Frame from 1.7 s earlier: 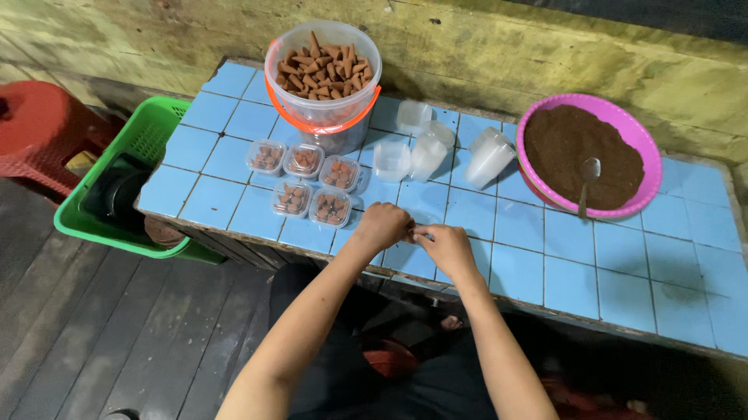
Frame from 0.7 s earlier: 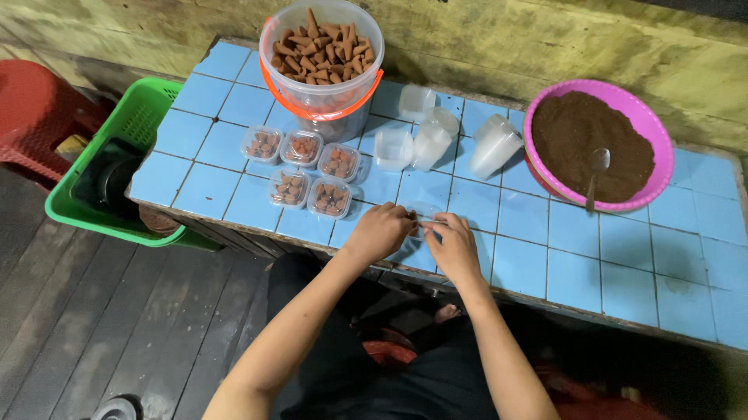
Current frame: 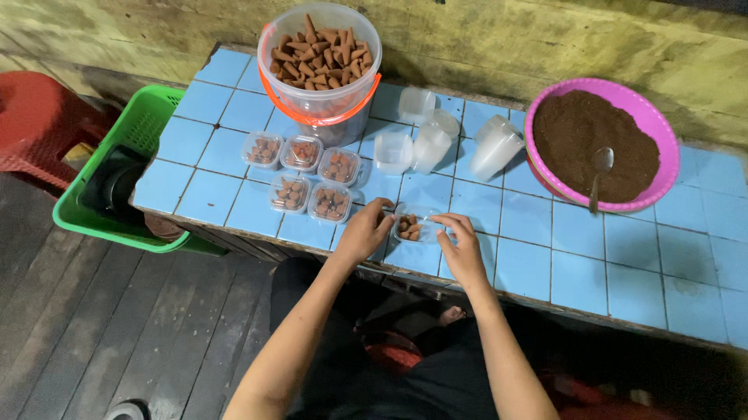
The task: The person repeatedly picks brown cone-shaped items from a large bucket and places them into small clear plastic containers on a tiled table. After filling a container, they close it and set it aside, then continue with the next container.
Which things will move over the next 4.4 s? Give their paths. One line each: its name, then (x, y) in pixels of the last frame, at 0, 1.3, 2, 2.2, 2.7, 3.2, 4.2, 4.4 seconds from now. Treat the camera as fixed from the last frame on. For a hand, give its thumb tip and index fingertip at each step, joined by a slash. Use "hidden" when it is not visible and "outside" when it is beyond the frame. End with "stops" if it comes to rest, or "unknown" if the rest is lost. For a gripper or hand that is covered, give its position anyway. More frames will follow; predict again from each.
brown incense cone: hidden hidden hidden hidden hidden (310, 49) (377, 167) (408, 201)
brown incense cone: hidden hidden hidden hidden hidden (320, 42) (446, 198) (435, 221)
left hand: (392, 217)/(393, 207) (361, 171)/(366, 187) (307, 49)/(305, 55) (309, 63)/(318, 56) (308, 73)/(309, 69) (309, 52)/(301, 49) (369, 166)/(368, 159) (403, 198)/(405, 195)
right hand: (440, 231)/(431, 217) (462, 185)/(456, 183) (350, 53)/(334, 45) (336, 67)/(330, 69) (335, 84)/(335, 78) (323, 43)/(319, 36) (450, 199)/(448, 189) (439, 221)/(437, 213)

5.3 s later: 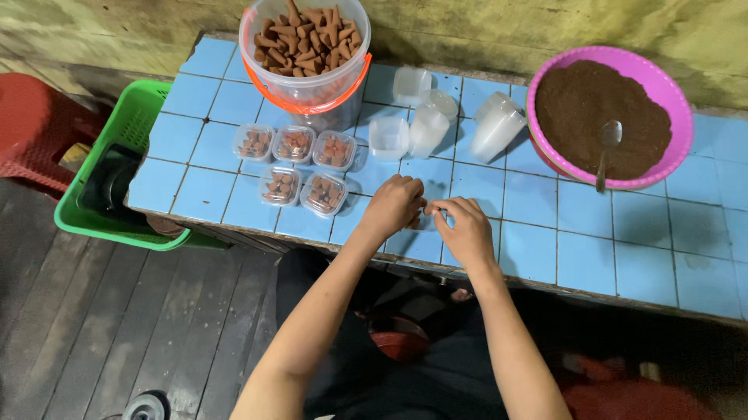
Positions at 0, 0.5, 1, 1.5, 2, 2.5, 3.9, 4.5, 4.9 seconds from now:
brown incense cone: (430, 210) (429, 214) (426, 215) (423, 216) (417, 214) stops
left hand: (417, 202)/(416, 198) (418, 213)/(421, 203) (420, 214)/(419, 206) (405, 194)/(404, 186) (398, 201)/(400, 189) (396, 200)/(398, 194) stops

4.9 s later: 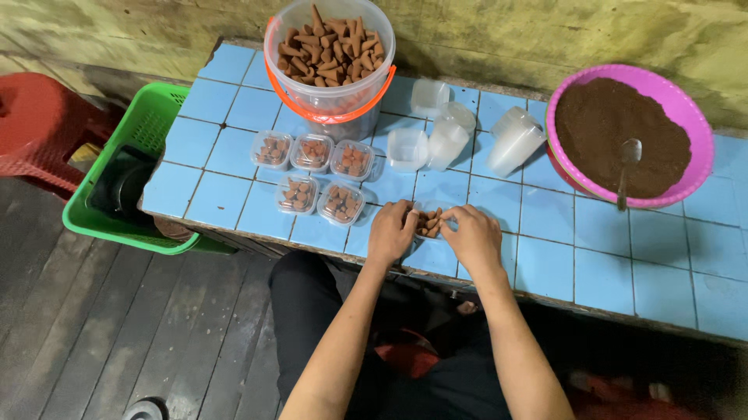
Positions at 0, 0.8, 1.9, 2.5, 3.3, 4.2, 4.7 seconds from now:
brown incense cone: hidden hidden hidden hidden hidden (302, 24) (289, 14)
brown incense cone: hidden hidden hidden hidden hidden (341, 34) (398, 56)
left hand: (416, 212)/(415, 209) (418, 211)/(414, 209) (304, 37)/(301, 36) (299, 44)/(305, 47) (305, 39)/(299, 37) (304, 31)/(296, 32) (301, 20)/(294, 19)
right hand: (441, 223)/(444, 221) (453, 220)/(450, 207) (418, 99)/(409, 90) (366, 39)/(353, 34) (357, 74)/(358, 53) (349, 41)/(341, 29) (397, 70)/(392, 44)

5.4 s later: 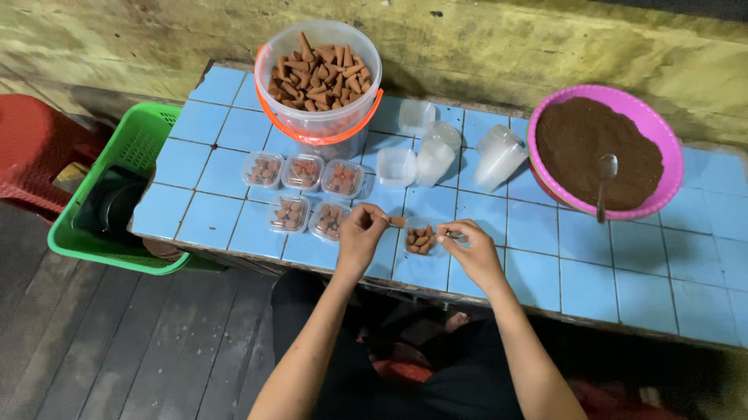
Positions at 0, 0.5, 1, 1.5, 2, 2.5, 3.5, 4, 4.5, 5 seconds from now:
brown incense cone: (396, 220) (402, 249) (407, 246) (403, 239) (399, 243) (395, 239) (389, 231) (405, 227) (425, 234) (426, 234)
brown incense cone: (444, 231) (432, 241) (431, 246) (432, 246) (433, 248) (433, 249) (433, 249) (433, 249) hidden hidden
left hand: (385, 217)/(385, 216) (391, 247)/(391, 247) (395, 242)/(397, 244) (390, 233)/(391, 236) (387, 228)/(392, 234) (395, 226)/(401, 227) (393, 235)/(394, 230) (404, 226)/(403, 222) (420, 235)/(423, 228) (417, 236)/(422, 233)
right hand: (439, 237)/(438, 228) (437, 247)/(428, 236) (435, 249)/(432, 247) (436, 247)/(433, 247) (435, 245)/(433, 249) (425, 228)/(427, 211) (458, 232)/(454, 217) (446, 233)/(442, 222) stops

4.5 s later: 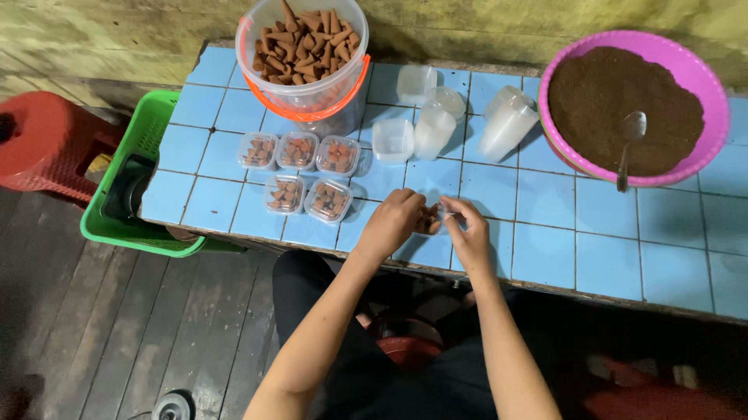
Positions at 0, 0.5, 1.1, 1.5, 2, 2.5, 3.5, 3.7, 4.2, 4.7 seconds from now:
left hand: (418, 212)/(421, 205) (416, 213)/(420, 210) (412, 210)/(418, 210) (426, 215)/(427, 210) (408, 218)/(412, 216) (403, 227)/(406, 221) (425, 237)/(426, 235) (410, 217)/(419, 218) (346, 171)/(348, 184) (265, 45)/(270, 45)
right hand: (444, 213)/(441, 197) (444, 214)/(440, 197) (444, 214)/(440, 197) (444, 214)/(440, 197) (443, 215)/(439, 198) (438, 218)/(441, 196) (444, 214)/(439, 196) (446, 213)/(441, 197) (468, 186)/(462, 181) (354, 42)/(332, 30)

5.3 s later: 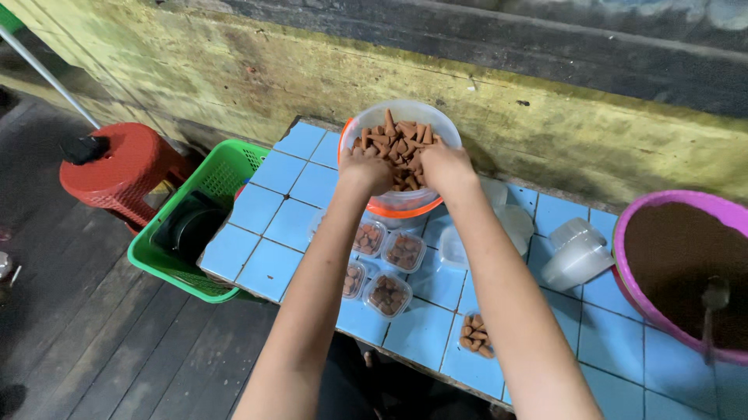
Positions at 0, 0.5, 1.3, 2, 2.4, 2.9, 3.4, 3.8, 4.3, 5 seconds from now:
brown incense cone: hidden hidden hidden hidden (379, 141) (442, 308) (475, 333) (497, 337) (495, 340) hidden
brown incense cone: hidden hidden hidden (452, 149) (540, 247) (535, 329) (523, 341) (516, 343) (512, 345) (496, 341)
left hand: (390, 170)/(388, 167) (393, 167)/(391, 164) (382, 173)/(386, 165) (391, 176)/(387, 161) (377, 147)/(386, 141) (437, 308)/(440, 300) (479, 334)/(476, 325) (494, 346)/(493, 340) (494, 345)/(490, 340) (499, 357)/(509, 341)
right hand: (426, 171)/(424, 167) (423, 172)/(426, 164) (425, 163)/(418, 164) (454, 155)/(452, 142) (548, 256)/(546, 222) (534, 340)/(538, 321) (518, 349)/(522, 329) (513, 352)/(517, 334) (510, 355)/(512, 337) (496, 354)/(511, 330)

